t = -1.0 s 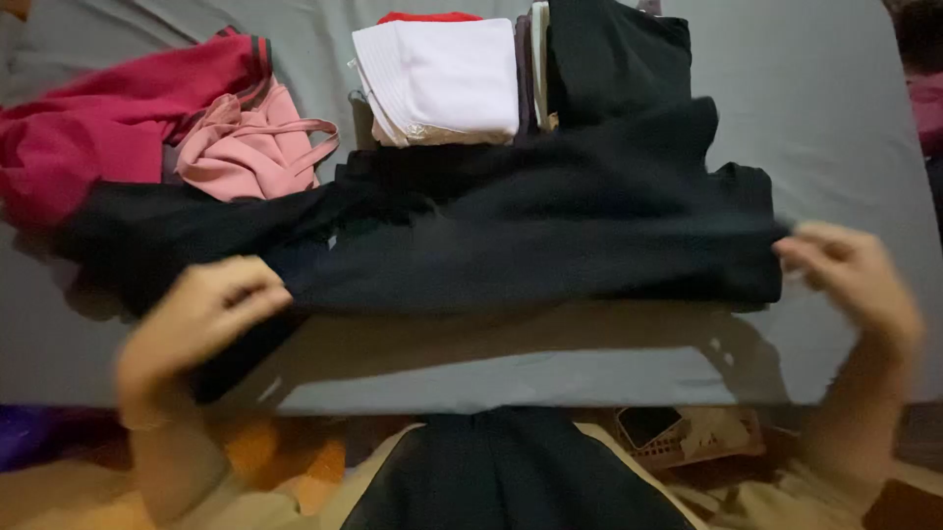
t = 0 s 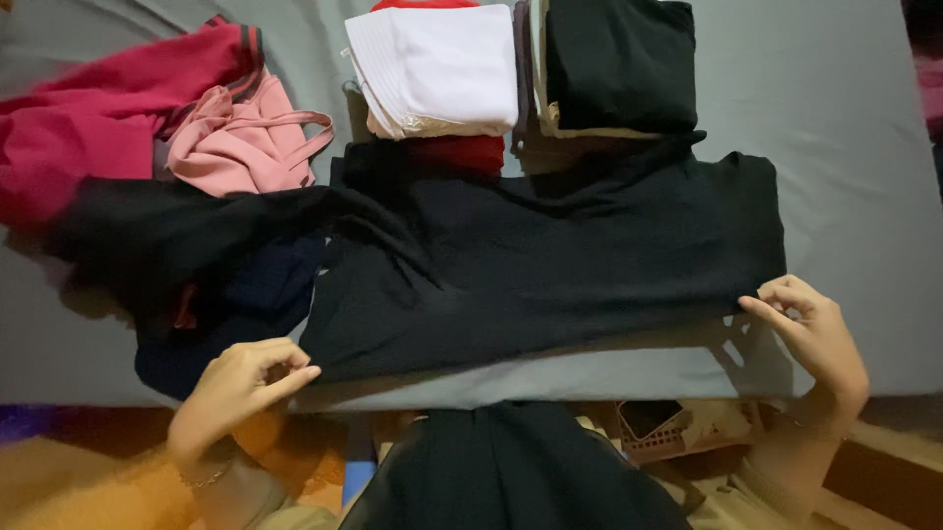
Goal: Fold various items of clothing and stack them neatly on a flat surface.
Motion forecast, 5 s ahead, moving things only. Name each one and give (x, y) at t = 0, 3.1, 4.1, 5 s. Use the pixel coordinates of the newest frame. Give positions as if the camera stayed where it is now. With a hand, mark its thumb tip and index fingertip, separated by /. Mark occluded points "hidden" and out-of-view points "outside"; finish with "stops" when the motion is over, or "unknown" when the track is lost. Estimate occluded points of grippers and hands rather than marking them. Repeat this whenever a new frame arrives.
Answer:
right hand: (744, 303)/(758, 314) (569, 249)/(555, 247) (595, 249)/(585, 204) (617, 240)/(615, 208)

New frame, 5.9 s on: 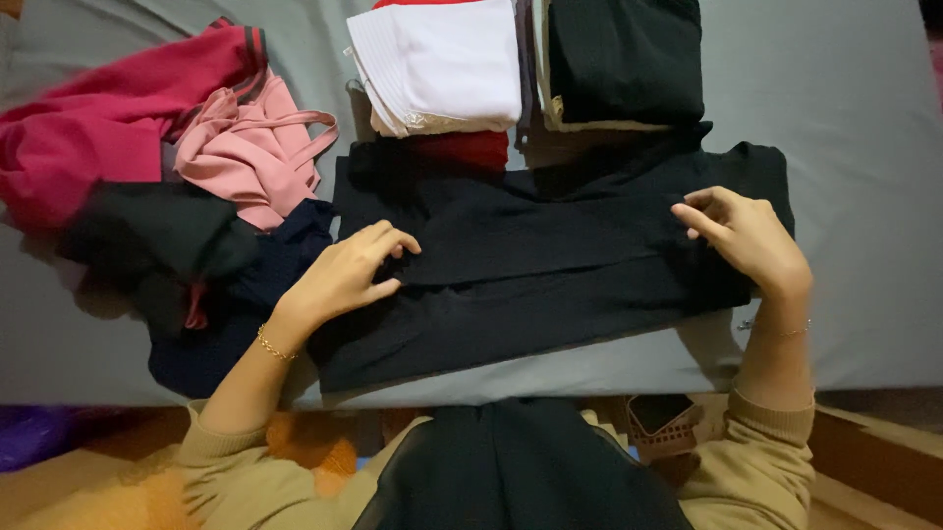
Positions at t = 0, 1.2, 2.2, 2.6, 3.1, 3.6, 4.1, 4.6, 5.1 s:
left hand: (395, 286)/(409, 252) (373, 325)/(375, 307) (383, 344)/(381, 321) (386, 361)/(378, 333) (394, 363)/(377, 340) (374, 360)/(362, 322) (337, 370)/(327, 362) (330, 377)/(326, 363) (318, 387)/(317, 374)
right hand: (677, 211)/(684, 210) (722, 246)/(711, 218) (699, 247)/(693, 218) (695, 245)/(693, 215) (701, 245)/(716, 224) (713, 272)/(735, 266) (718, 307)/(746, 321) (733, 302)/(733, 316) (743, 333)/(753, 348)

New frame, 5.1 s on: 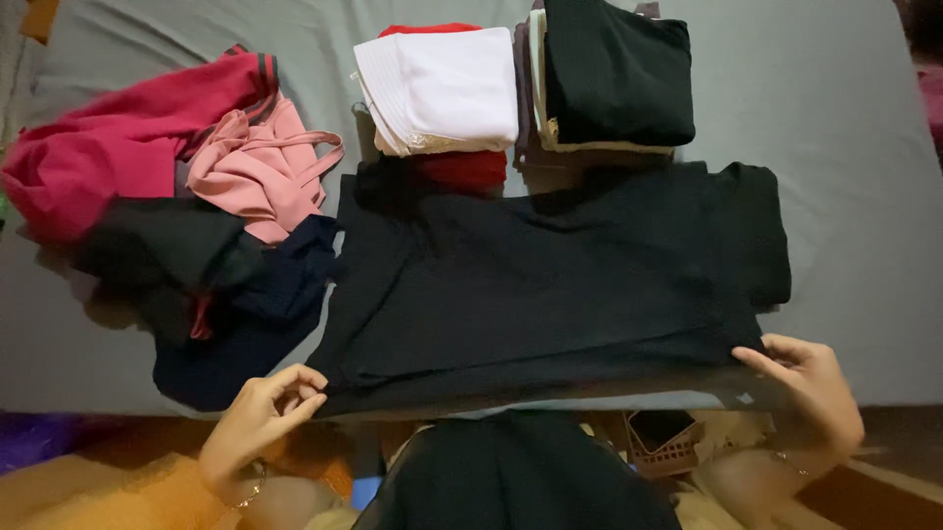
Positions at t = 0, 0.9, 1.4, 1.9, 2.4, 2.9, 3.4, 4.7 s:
black long-sleeved shirt: (530, 291) (525, 299) (525, 297) (527, 293) (527, 315) stops
left hand: (320, 401)/(319, 388) (356, 214)/(340, 213) (346, 213)/(330, 204) (336, 212)/(338, 206) (338, 260)/(336, 255) (345, 279)/(341, 270) (367, 263)/(369, 248) (387, 272)/(365, 264)
right hand: (740, 352)/(750, 366) (673, 201)/(680, 175) (687, 193)/(691, 188) (719, 185)/(714, 176) (728, 248)/(717, 241) (724, 255)/(736, 260) (723, 229)/(734, 228) (693, 427)/(577, 488)

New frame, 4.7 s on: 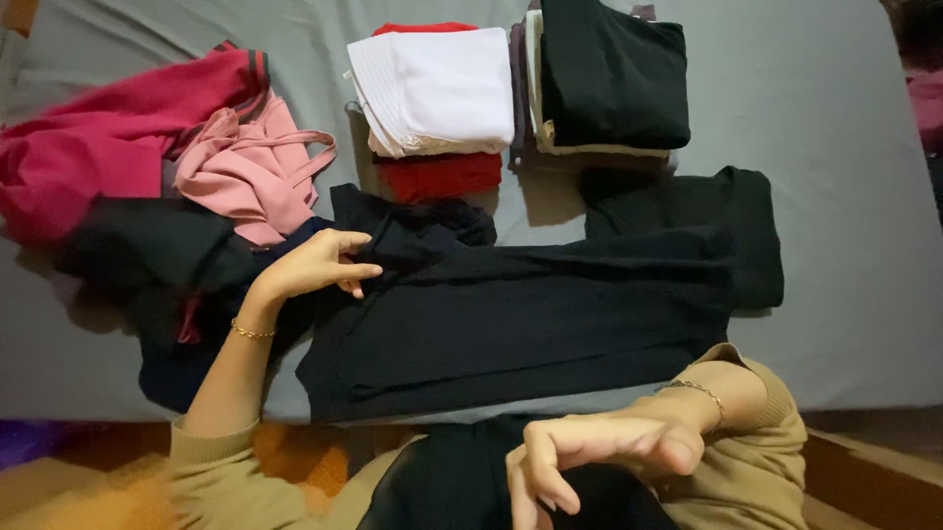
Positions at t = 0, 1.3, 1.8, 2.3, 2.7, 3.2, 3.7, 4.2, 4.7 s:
left hand: (378, 273)/(355, 265) (379, 274)/(372, 262) (380, 272)/(374, 262) (371, 274)/(378, 262) (367, 285)/(380, 281) (360, 278)/(367, 275) (357, 281)/(356, 283) (360, 272)/(375, 263) (395, 253)/(391, 224)
right hand: (690, 438)/(572, 498) (448, 502)/(516, 490) (415, 354)/(450, 347) (409, 253)/(361, 231) (429, 274)/(447, 252) (478, 257)/(477, 231) (671, 131)/(669, 123) (809, 182)/(802, 170) (587, 243)/(581, 217)

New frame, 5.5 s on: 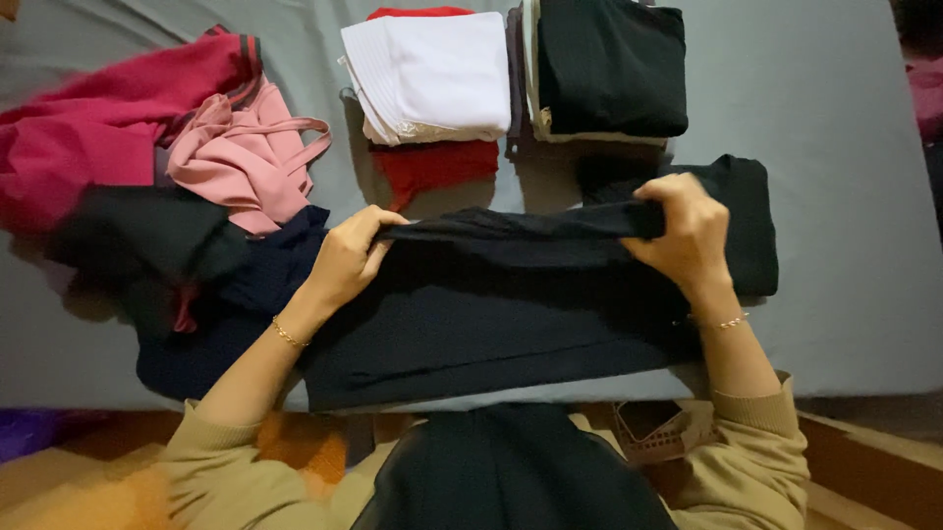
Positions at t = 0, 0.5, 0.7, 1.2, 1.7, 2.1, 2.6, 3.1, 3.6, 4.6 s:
left hand: (388, 237)/(397, 220) (384, 240)/(394, 220) (385, 242)/(394, 221) (388, 230)/(388, 221) (381, 226)/(379, 220) (372, 254)/(367, 255) (368, 329)/(373, 322) (368, 304)/(362, 299) (364, 302)/(352, 302) (370, 267)/(371, 254)
right hand: (626, 221)/(645, 193) (815, 180)/(806, 171) (821, 169)/(834, 156) (608, 233)/(607, 209) (656, 191)/(661, 189) (711, 263)/(728, 239) (795, 398)/(798, 374) (707, 277)/(700, 263) (730, 250)/(724, 237) (723, 222)/(720, 211)

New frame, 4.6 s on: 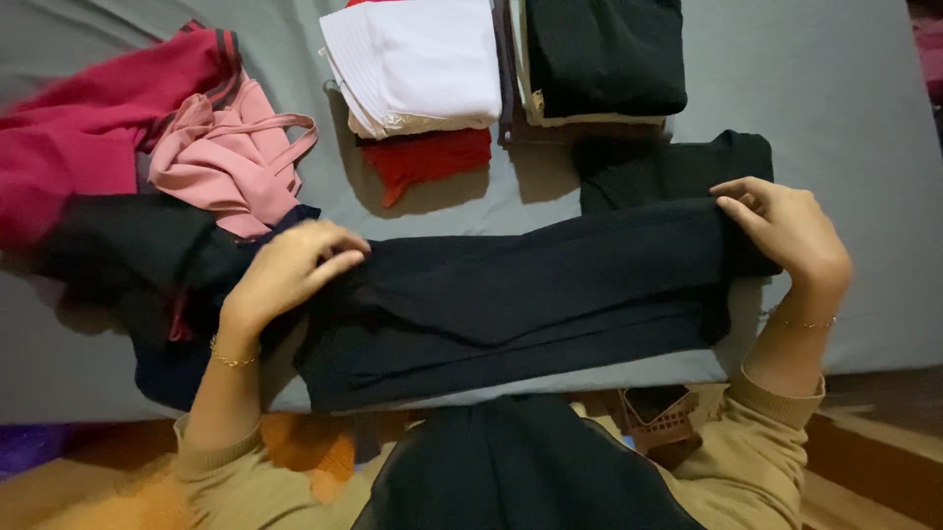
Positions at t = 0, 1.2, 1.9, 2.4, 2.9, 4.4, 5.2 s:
left hand: (359, 266)/(359, 252) (317, 235)/(309, 228) (361, 295)/(364, 283) (379, 283)/(377, 272) (370, 272)/(369, 267) (373, 235)/(371, 210) (360, 217)/(347, 215)
right hand: (722, 202)/(718, 190) (719, 208)/(735, 206) (718, 204)/(730, 209) (715, 201)/(731, 209) (714, 202)/(729, 207) (716, 201)/(721, 197) (743, 204)/(755, 202)

